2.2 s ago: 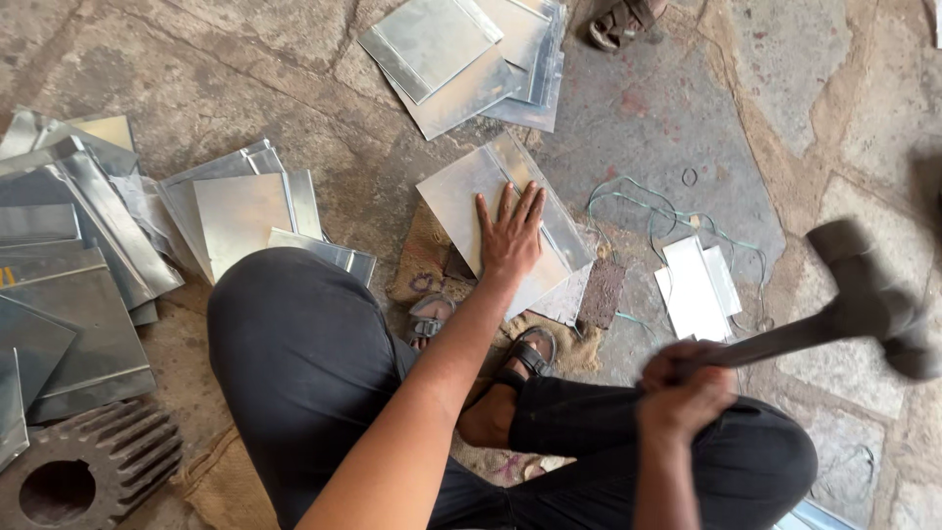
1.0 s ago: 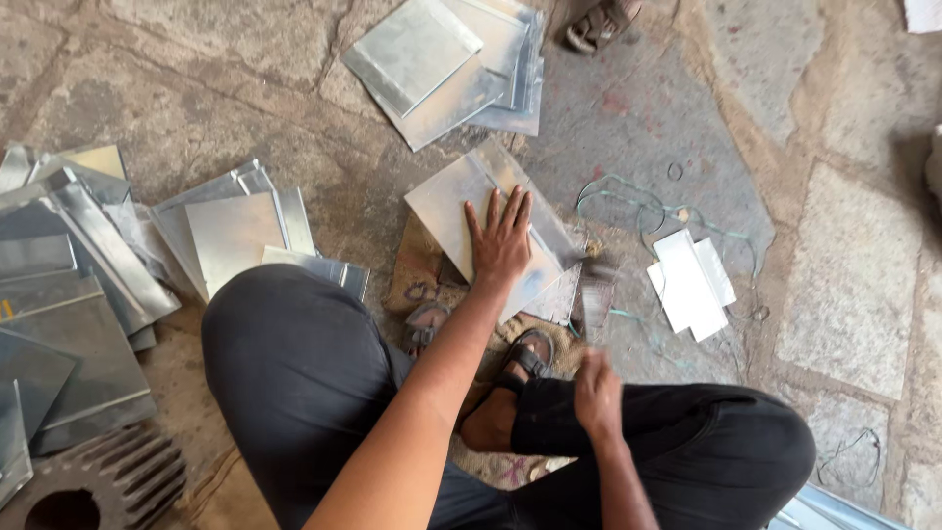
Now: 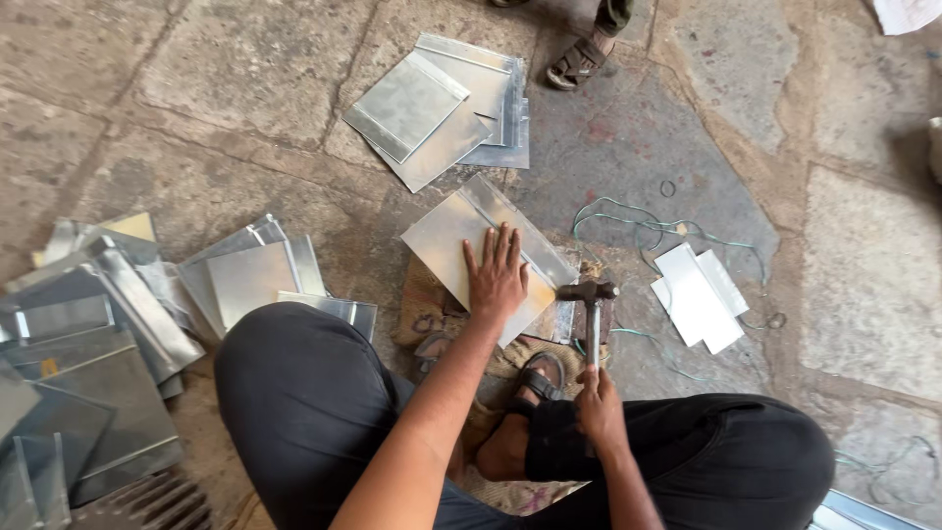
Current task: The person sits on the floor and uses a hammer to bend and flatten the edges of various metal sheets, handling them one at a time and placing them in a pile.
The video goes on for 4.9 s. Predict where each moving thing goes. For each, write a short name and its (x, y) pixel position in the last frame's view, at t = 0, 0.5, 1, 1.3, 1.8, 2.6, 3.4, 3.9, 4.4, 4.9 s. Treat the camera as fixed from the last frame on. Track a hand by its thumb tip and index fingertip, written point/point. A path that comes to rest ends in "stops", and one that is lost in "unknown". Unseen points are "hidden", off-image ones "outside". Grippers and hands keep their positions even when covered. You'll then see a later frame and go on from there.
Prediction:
ball-peen hammer: (592, 327) (583, 335) (647, 343) (670, 322) (620, 314) (631, 309) (605, 309) (584, 320) (857, 341) (689, 276)
metal sheet with folded edge: (489, 259) (485, 267) (523, 281) (534, 291) (541, 289) (534, 282) (521, 282) (524, 309) (520, 307) (522, 301)
left hand: (525, 261)/(514, 227) (454, 257)/(432, 262) (548, 286)/(567, 269) (557, 332)/(558, 278) (264, 351)/(196, 321) (568, 251)/(561, 205) (540, 278)/(525, 238) (535, 291)/(518, 255) (535, 280)/(526, 246) (534, 276)/(526, 242)
right hand: (589, 367)/(579, 382) (573, 371)/(566, 378) (636, 371)/(618, 370) (658, 350)/(640, 347) (624, 356)/(607, 368) (614, 356)/(602, 352) (598, 356)/(595, 351) (585, 351)/(584, 359) (766, 381)/(722, 368) (670, 337)/(646, 348)

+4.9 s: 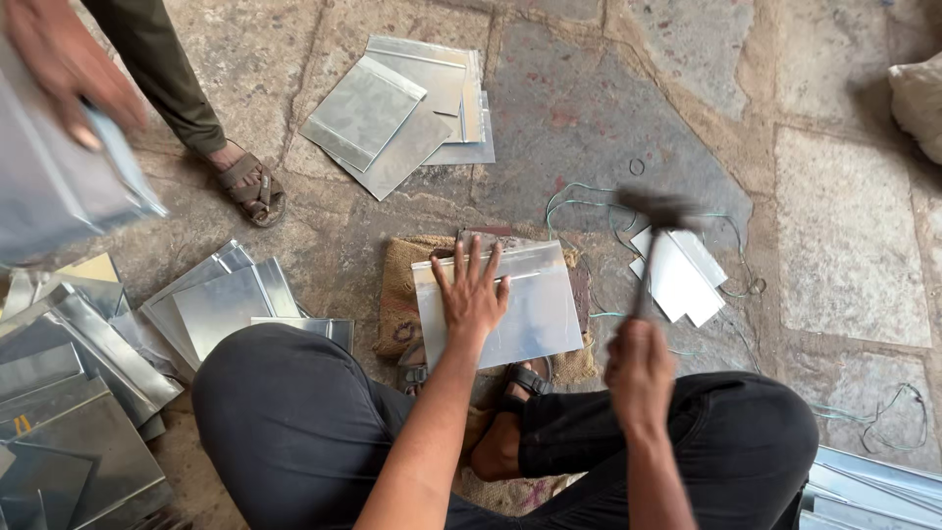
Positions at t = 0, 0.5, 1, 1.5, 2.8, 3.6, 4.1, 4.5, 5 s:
ball-peen hammer: (648, 265) (594, 285) (583, 295) (575, 301) (637, 287) (593, 282) (597, 311) (718, 391) (727, 337)
metal sheet with folded edge: (496, 305) (490, 314) (487, 315) (492, 306) (487, 261) (458, 287) (481, 269) stops
left hand: (504, 279)/(494, 245) (497, 284)/(500, 253) (497, 284)/(498, 255) (455, 298)/(408, 283) (496, 264)/(482, 238) (506, 275)/(494, 244) (493, 263)/(482, 234) stops
right hand: (633, 329)/(613, 342) (592, 330)/(585, 336) (579, 337)/(573, 351) (570, 335)/(574, 347) (618, 324)/(610, 342) (585, 326)/(573, 343) (603, 359)/(589, 372) (607, 366)/(598, 357) (637, 357)/(615, 353)

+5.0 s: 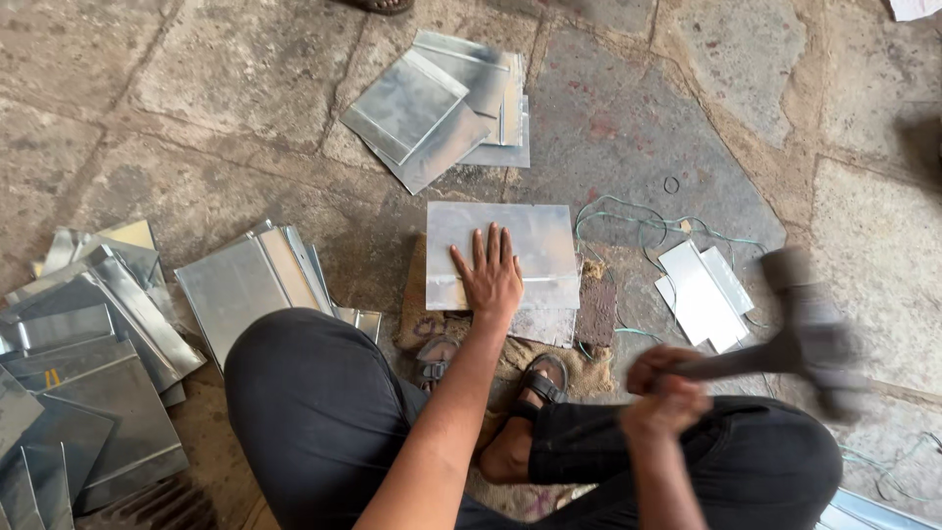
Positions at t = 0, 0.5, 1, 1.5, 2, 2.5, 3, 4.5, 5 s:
ball-peen hammer: (758, 359) (782, 349) (817, 311) (659, 273) (584, 317) (606, 315) (603, 315) (560, 298) (556, 296)
metal sheet with folded edge: (502, 256) (501, 253) (501, 257) (495, 249) (487, 254) (515, 253) (494, 103) (455, 60) (455, 60)
metal sheet with folded edge: (240, 286) (240, 286) (240, 286) (240, 286) (240, 286) (240, 286) (240, 286) (240, 286) (249, 315)
left hand: (513, 256)/(502, 226) (514, 254)/(502, 224) (514, 256)/(501, 225) (513, 257)/(497, 226) (510, 259)/(494, 225) (449, 237)/(429, 236) (466, 160)/(438, 154) (335, 333)/(267, 325) (343, 323)/(318, 318)
right hand: (662, 369)/(637, 362) (685, 378)/(655, 371) (714, 366)/(675, 359) (649, 345)/(633, 360) (577, 353)/(570, 370) (580, 353)/(588, 360) (581, 360)/(590, 373) (541, 346)/(553, 358) (543, 343)/(548, 353)

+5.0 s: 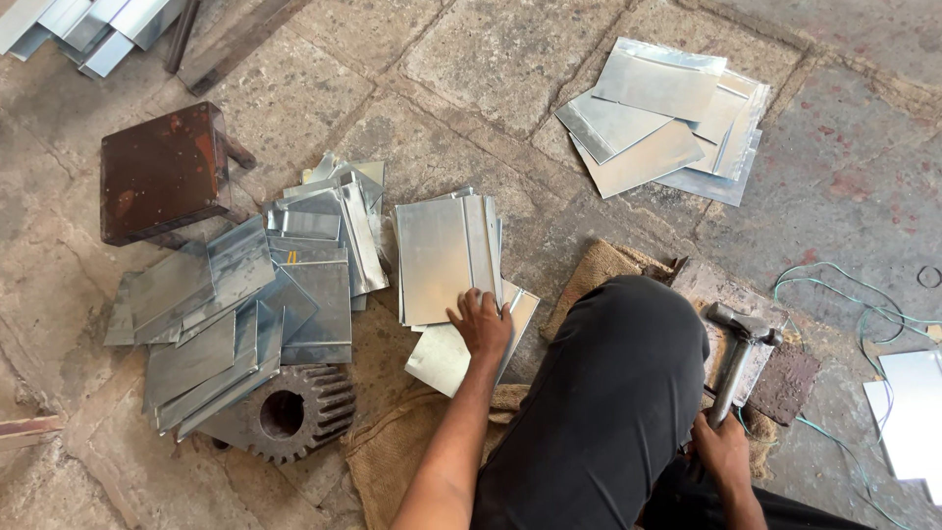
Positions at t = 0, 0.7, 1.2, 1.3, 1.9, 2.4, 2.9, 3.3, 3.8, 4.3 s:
ball-peen hammer: (732, 368) (726, 370) (739, 365) (737, 367) (737, 380) (727, 382) (713, 374) (738, 386) (779, 366) (740, 383)
metal sheet with folded edge: (446, 259) (451, 264) (454, 284) (446, 282) (450, 283) (456, 280) (424, 294) (533, 133) (673, 259) (672, 233)
left hand: (505, 309)/(488, 297) (495, 312)/(488, 312) (442, 358)/(431, 354) (449, 348)/(435, 335) (430, 292)/(384, 269) (435, 287)/(392, 263) (406, 285)/(383, 280) (477, 145)/(463, 140) (664, 260)/(634, 238) (672, 240)/(632, 218)
right hand: (697, 412)/(700, 426) (690, 414)/(695, 426) (694, 411)/(699, 425) (693, 410)/(699, 426) (697, 423)/(709, 439) (678, 416)/(685, 433) (691, 413)/(718, 412) (732, 409)/(710, 397) (745, 406)/(734, 405) (718, 414)/(709, 426)

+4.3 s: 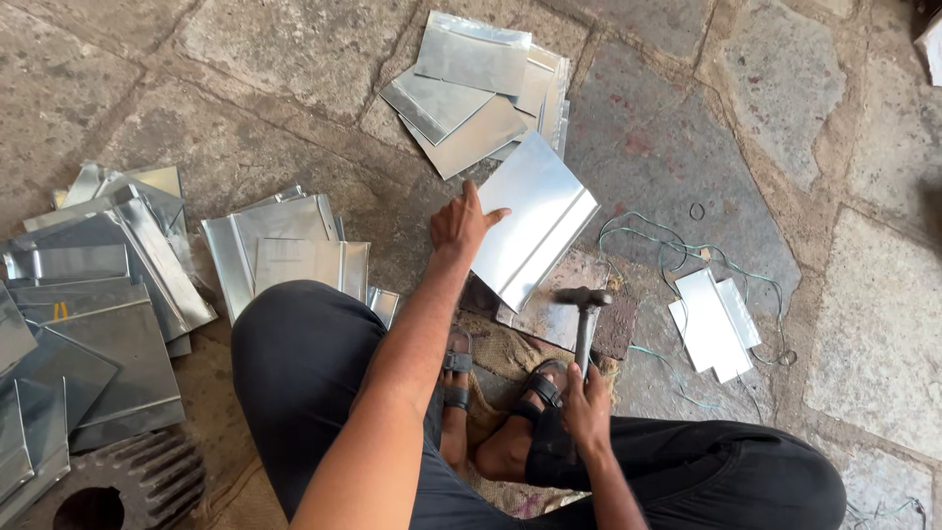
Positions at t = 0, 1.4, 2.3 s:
ball-peen hammer: (584, 334) (567, 340) (790, 329)
right hand: (574, 367)/(568, 378) (569, 389)/(561, 412) (712, 401)/(685, 398)

